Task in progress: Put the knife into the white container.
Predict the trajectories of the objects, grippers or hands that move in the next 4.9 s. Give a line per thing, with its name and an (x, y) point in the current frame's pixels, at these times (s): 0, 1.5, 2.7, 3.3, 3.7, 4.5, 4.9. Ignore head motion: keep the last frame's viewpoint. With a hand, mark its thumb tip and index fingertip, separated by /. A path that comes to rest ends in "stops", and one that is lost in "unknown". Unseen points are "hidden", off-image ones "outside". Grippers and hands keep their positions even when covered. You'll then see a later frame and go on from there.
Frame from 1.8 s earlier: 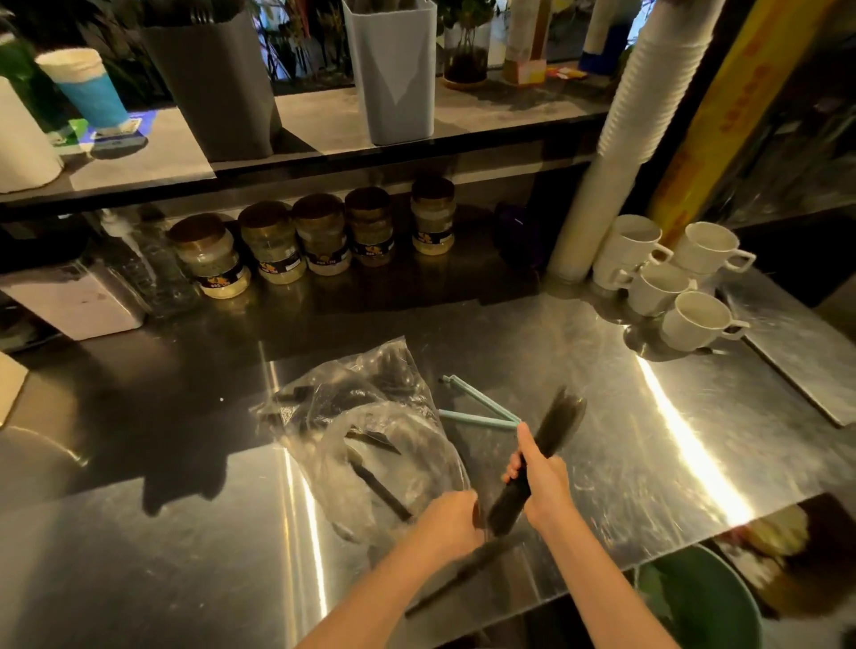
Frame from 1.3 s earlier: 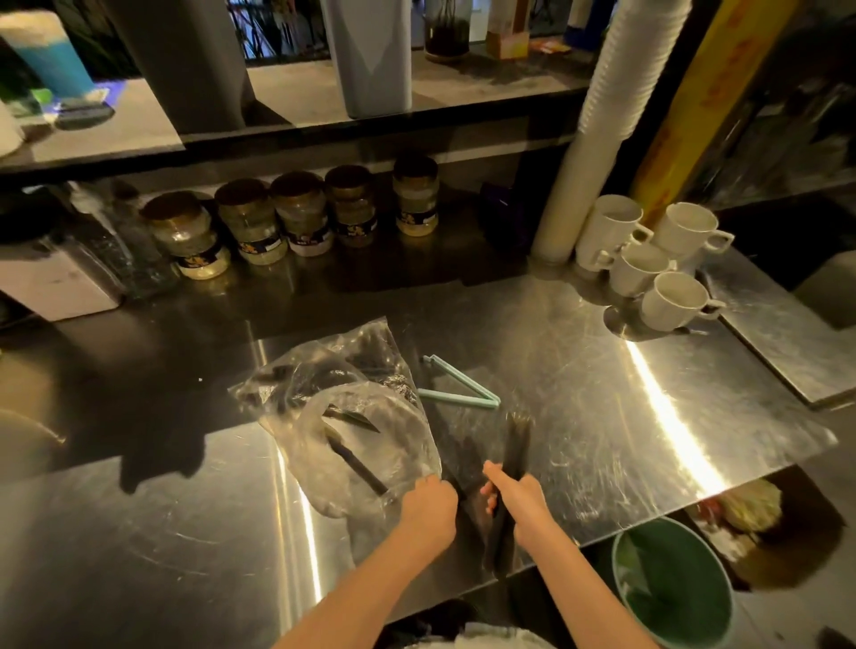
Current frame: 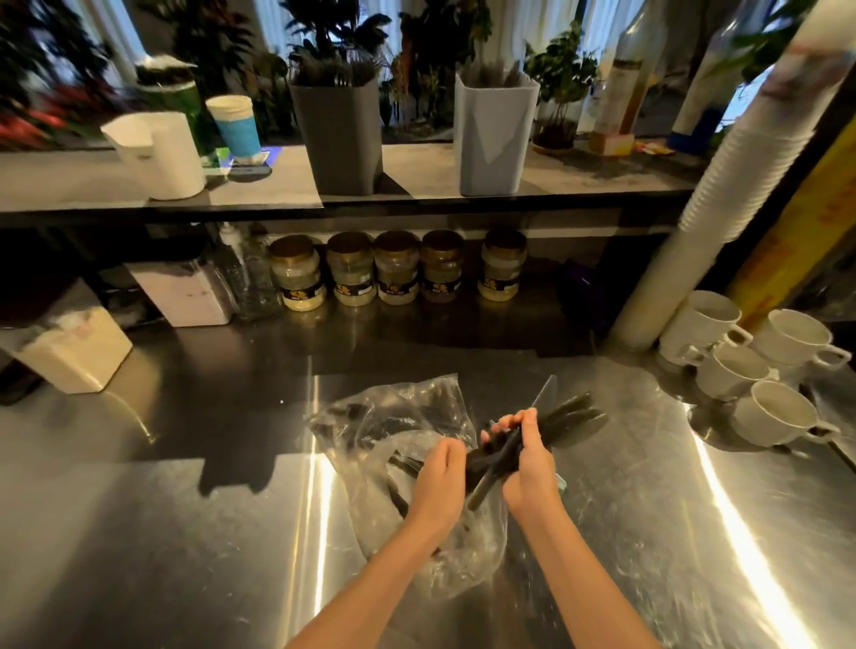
bundle of black plastic knives: (508, 444) (514, 348) outside (490, 47) (500, 66) (502, 76) (506, 77)
left hand: (459, 439)/(471, 462) (471, 377)/(482, 379) outside (502, 8)/(488, 19) (491, 78)/(489, 85) (494, 84)/(483, 79) (494, 66)/(491, 49)
right hand: (523, 407)/(512, 423) (484, 328)/(486, 355) outside (502, 41)/(506, 2) (495, 41)/(485, 39) (503, 64)/(504, 23) (520, 36)/(521, 32)

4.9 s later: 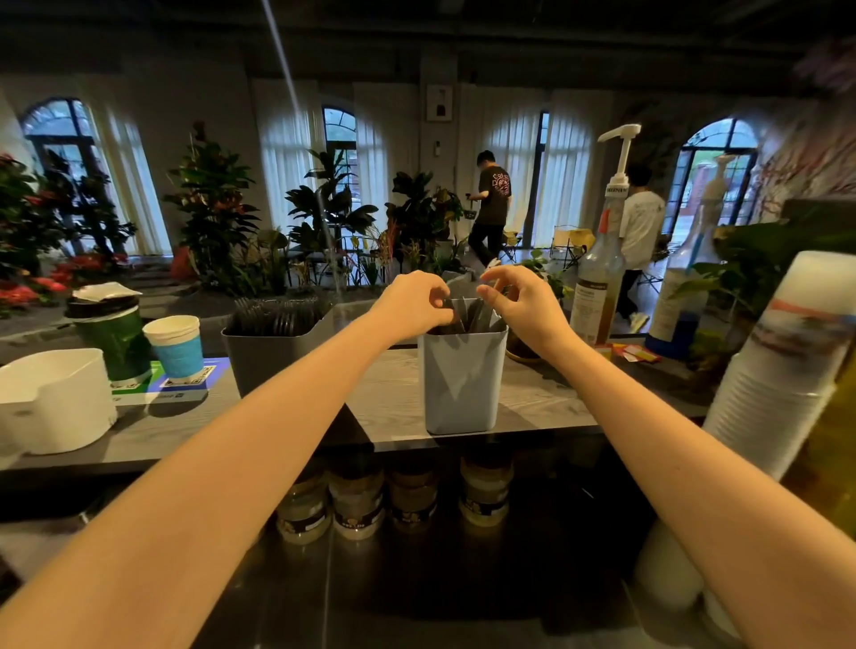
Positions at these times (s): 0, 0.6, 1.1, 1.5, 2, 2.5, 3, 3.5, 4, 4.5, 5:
left hand: (454, 311)/(449, 291) (438, 448)/(439, 466) outside outside outside outside outside outside outside outside outside
right hand: (479, 286)/(480, 278) (464, 475)/(454, 477) outside outside outside outside outside outside outside outside outside

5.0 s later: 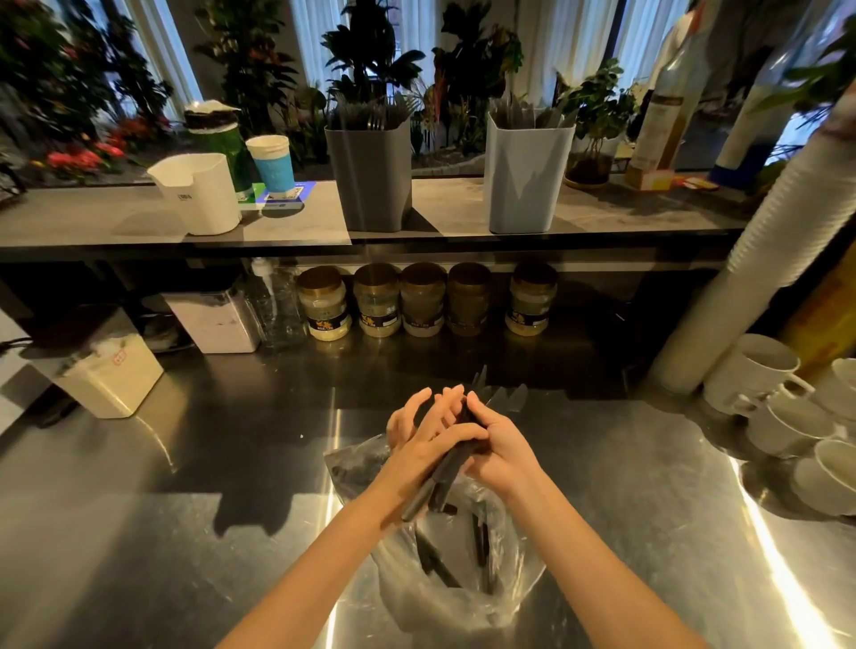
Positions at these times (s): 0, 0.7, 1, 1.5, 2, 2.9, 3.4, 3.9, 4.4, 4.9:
bundle of black plastic knives: (457, 444) (486, 427) (480, 427) (485, 432) (488, 429) (502, 442) (520, 413) (509, 400) (471, 410) (469, 415)
left hand: (467, 450)/(478, 401) (470, 449)/(470, 445) (470, 443)/(478, 437) (458, 444)/(475, 464) (475, 449)/(488, 460) (461, 447)/(477, 461) (465, 431)/(487, 432) (464, 419)/(491, 434) (481, 365)/(483, 373) (484, 351)/(482, 368)
right hand: (460, 394)/(440, 398) (468, 397)/(456, 392) (470, 396)/(455, 382) (484, 401)/(462, 391) (486, 401)/(464, 380) (495, 391)/(496, 410) (483, 392)/(490, 390) (473, 399)/(471, 403) (444, 444)/(455, 436) (455, 427)/(453, 442)

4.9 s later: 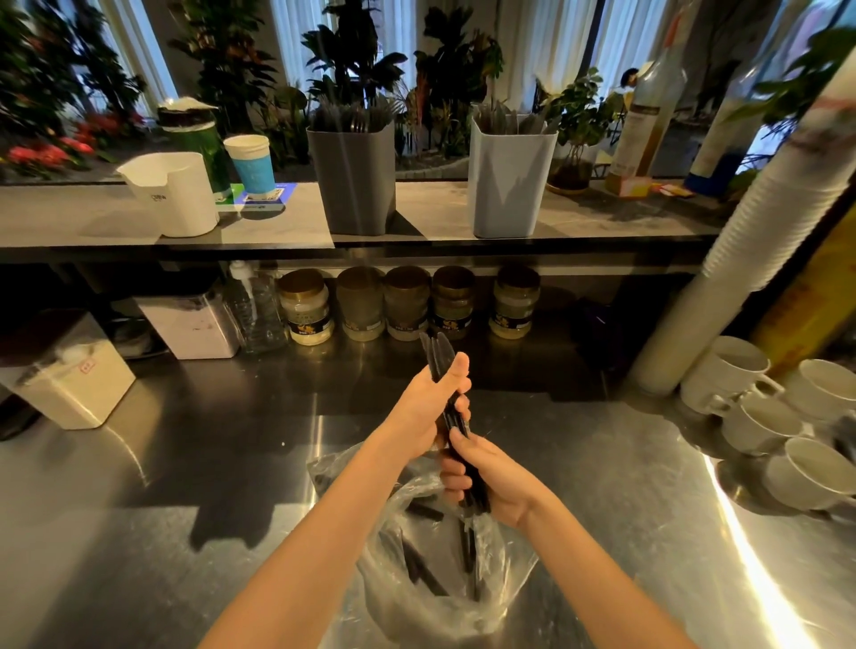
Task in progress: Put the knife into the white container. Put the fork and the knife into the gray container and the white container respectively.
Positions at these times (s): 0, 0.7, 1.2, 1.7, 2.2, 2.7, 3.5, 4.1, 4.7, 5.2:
bundle of black plastic knives: (456, 422) (466, 391) (492, 294) (516, 138) (537, 49) (526, 47) (511, 110) (513, 119) hidden hidden
left hand: (471, 357)/(468, 374) (479, 347)/(483, 349) (494, 261)/(506, 269) (528, 107)/(521, 126) (544, 10)/(540, 28) (534, 32)/(529, 33) (522, 115)/(512, 116) (495, 101)/(489, 108) (466, 226)/(470, 233) (432, 535)/(437, 556)
right hand: (442, 434)/(440, 449) (451, 409)/(452, 423) (472, 311)/(480, 332) (496, 171)/(497, 175) (529, 70)/(514, 82) (517, 85)/(517, 78) (518, 99)/(510, 99) (549, 88)/(549, 64) (508, 258)/(500, 244) (461, 533)/(448, 533)

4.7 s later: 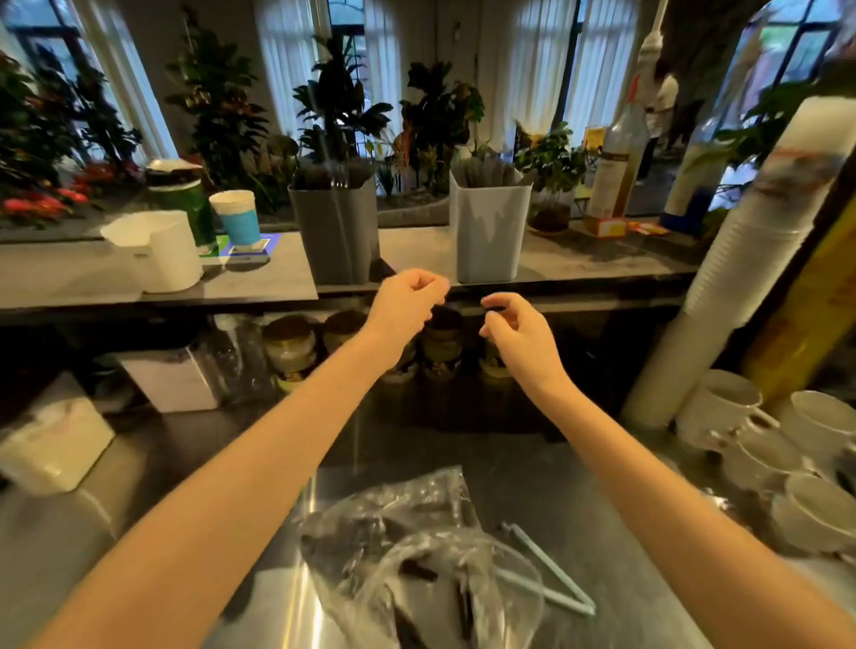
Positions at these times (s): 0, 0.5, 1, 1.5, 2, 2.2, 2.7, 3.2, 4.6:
small bundle of black plastic knives: hidden hidden (465, 617) (462, 612) (458, 608) (457, 606) (437, 603) (443, 593) (460, 602)
clear plastic bag: (415, 569) (415, 569) (412, 580) (408, 572) (416, 573) (417, 575) (413, 579) (411, 584) (424, 626)
teal bag clip: (548, 573) (548, 573) (548, 573) (516, 545) stops
left hand: (444, 282)/(448, 288) (424, 607)/(430, 632) (449, 594)/(450, 590) (474, 606)/(455, 577) (462, 589)/(443, 568) (462, 596)/(441, 582) (453, 591)/(456, 601) (455, 567)/(462, 572) (454, 582)/(461, 614)
right hand: (487, 311)/(479, 298) (455, 603)/(441, 604) (487, 589)/(483, 567) (495, 585)/(492, 583) (518, 587)/(505, 578) (517, 584)/(505, 577) (491, 583)/(499, 573) outside/(484, 582) (451, 559)/(447, 564)

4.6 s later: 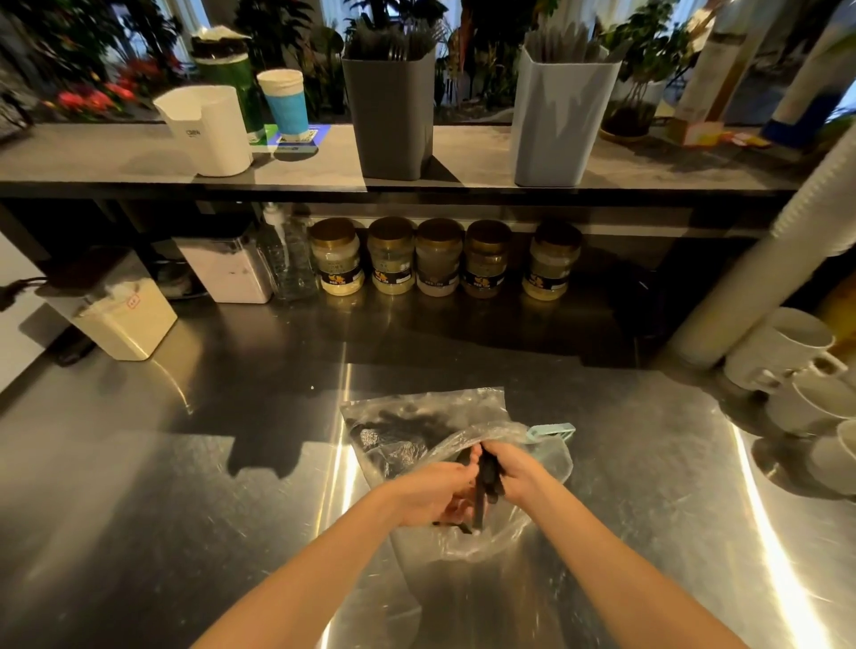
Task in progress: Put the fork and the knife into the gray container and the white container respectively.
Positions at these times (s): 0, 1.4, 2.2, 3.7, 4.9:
small bundle of black plastic knives: (486, 482) (554, 507) (515, 392) (519, 361) (177, 93)
clear plastic spoon: hidden hidden (481, 342) (447, 315) (166, 77)
left hand: (482, 464)/(486, 490) (508, 437)/(523, 456) (494, 338)/(495, 356) (446, 318)/(459, 322) (164, 86)/(172, 85)
right hand: (479, 449)/(476, 450) (511, 477)/(501, 483) (491, 374)/(480, 389) (496, 356)/(488, 365) (160, 101)/(172, 117)

